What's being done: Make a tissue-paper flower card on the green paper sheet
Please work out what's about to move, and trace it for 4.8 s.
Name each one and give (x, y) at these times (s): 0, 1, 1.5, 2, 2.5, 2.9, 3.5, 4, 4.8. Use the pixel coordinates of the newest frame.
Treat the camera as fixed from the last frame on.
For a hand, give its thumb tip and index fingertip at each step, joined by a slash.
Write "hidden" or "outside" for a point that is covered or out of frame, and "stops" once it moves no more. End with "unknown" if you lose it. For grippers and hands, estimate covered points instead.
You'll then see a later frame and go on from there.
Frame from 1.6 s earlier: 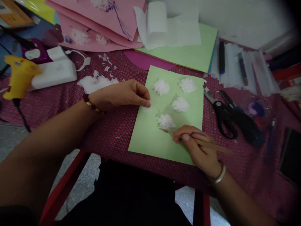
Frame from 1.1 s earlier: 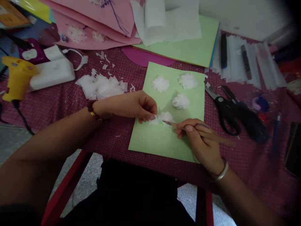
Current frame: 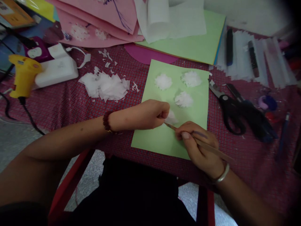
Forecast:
pointed wooden stick: (198, 142) hidden hidden hidden (212, 128) (215, 128) (204, 130) (202, 133) (212, 139)
small white tissue square: hidden hidden hidden (115, 61) (137, 80) (148, 77) (154, 114) (154, 119) (166, 124)
left hand: (159, 119)/(164, 120) (94, 46)/(100, 46) (115, 74)/(117, 77) (113, 61)/(112, 61) (134, 73)/(132, 76) (148, 69)/(145, 73) (156, 108)/(153, 107) (150, 117)/(150, 118) (161, 120)/(161, 123)

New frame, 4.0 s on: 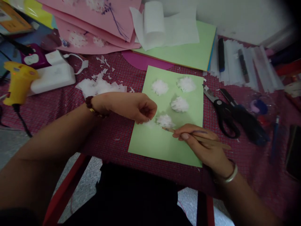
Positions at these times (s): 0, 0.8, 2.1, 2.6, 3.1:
pointed wooden stick: (198, 138) (207, 145) hidden hidden hidden
small white tissue square: (151, 124) (163, 128) hidden hidden hidden
left hand: (147, 123)/(148, 124) (159, 125)/(158, 128) (107, 67)/(106, 71) (119, 85)/(124, 87) (125, 74)/(126, 76)
right hand: (182, 133)/(176, 137) (191, 136)/(183, 142) unknown

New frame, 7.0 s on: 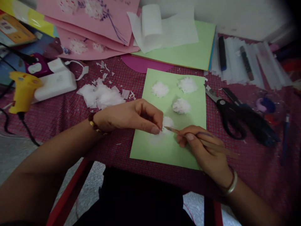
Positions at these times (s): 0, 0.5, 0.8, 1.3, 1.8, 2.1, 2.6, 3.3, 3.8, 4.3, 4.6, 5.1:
pointed wooden stick: (202, 143) (195, 152) (205, 156) (202, 155) (212, 153) (209, 157) (208, 155) (193, 161) (197, 150) (199, 140) (198, 150) (200, 146)
small white tissue square: (157, 136) (155, 122) (155, 126) (158, 129) (165, 128) (160, 128) (164, 130) hidden hidden hidden hidden hidden
small white tissue square: hidden hidden hidden hidden hidden hidden hidden hidden hidden hidden (124, 81) (154, 119)
left hand: (158, 133)/(158, 135) (152, 123)/(156, 121) (152, 122)/(153, 124) (156, 127)/(155, 128) (159, 125)/(162, 128) (158, 127)/(157, 127) (159, 128)/(163, 131) (165, 111)/(159, 109) (93, 34)/(89, 59) (125, 95)/(125, 95) (129, 81)/(126, 81) (150, 120)/(154, 121)
right hand: (186, 135)/(179, 139) (180, 145)/(173, 144) (188, 147)/(180, 148) (184, 143)/(178, 145) (196, 142)/(187, 145) (191, 146)/(182, 146) (192, 146)/(184, 149) (177, 145)/(171, 146) unknown

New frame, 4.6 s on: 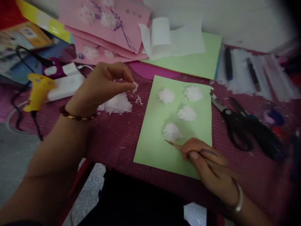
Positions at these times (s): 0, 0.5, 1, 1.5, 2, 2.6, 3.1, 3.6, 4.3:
pointed wooden stick: (205, 161) (208, 156) (207, 155) (208, 155) (202, 161) (190, 174) hidden hidden (212, 151)
small white tissue square: (135, 87) (160, 125) (161, 128) (168, 135) (168, 132) hidden hidden hidden hidden
small white tissue square: hidden hidden hidden hidden hidden hidden hidden (128, 88) (160, 143)
left hand: (139, 88)/(136, 88) (156, 126)/(160, 127) (155, 126)/(160, 130) (164, 132)/(164, 136) (165, 130)/(167, 135) (135, 72)/(131, 76) (120, 86)/(124, 89) (122, 84)/(123, 85) (161, 140)/(161, 142)
right hand: (191, 151)/(185, 157) (193, 147)/(186, 149) (193, 146)/(186, 147) (195, 146)/(187, 148) (186, 151)/(179, 151) (178, 158)/(172, 156) unknown

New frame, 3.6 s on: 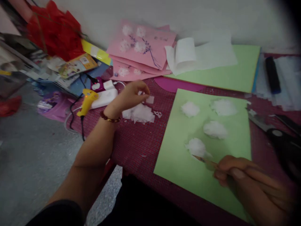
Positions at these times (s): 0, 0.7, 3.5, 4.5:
pointed wooden stick: hidden (250, 178) hidden (244, 182)
small white tissue square: (150, 99) (181, 157) hidden hidden
left hand: (146, 96)/(147, 97) (182, 153)/(182, 156) (150, 114)/(148, 118) (182, 148)/(184, 154)

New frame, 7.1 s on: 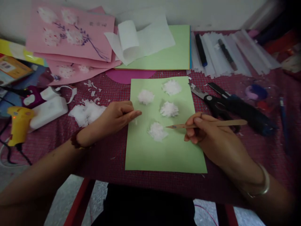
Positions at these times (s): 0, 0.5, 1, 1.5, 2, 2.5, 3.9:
pointed wooden stick: (207, 124) (211, 120) (213, 118) (215, 121) (205, 135) (196, 131) hidden
left hand: (140, 113)/(130, 122) (151, 113)/(140, 121) (166, 145)/(168, 134) (159, 140)/(158, 138) (158, 134)/(161, 131) (159, 132)/(163, 127) unknown
right hand: (193, 117)/(188, 124) (197, 117)/(194, 122) (195, 114)/(193, 119) (195, 116)/(193, 123) (184, 133)/(185, 144) (177, 128)/(179, 136) (8, 123)/(26, 109)

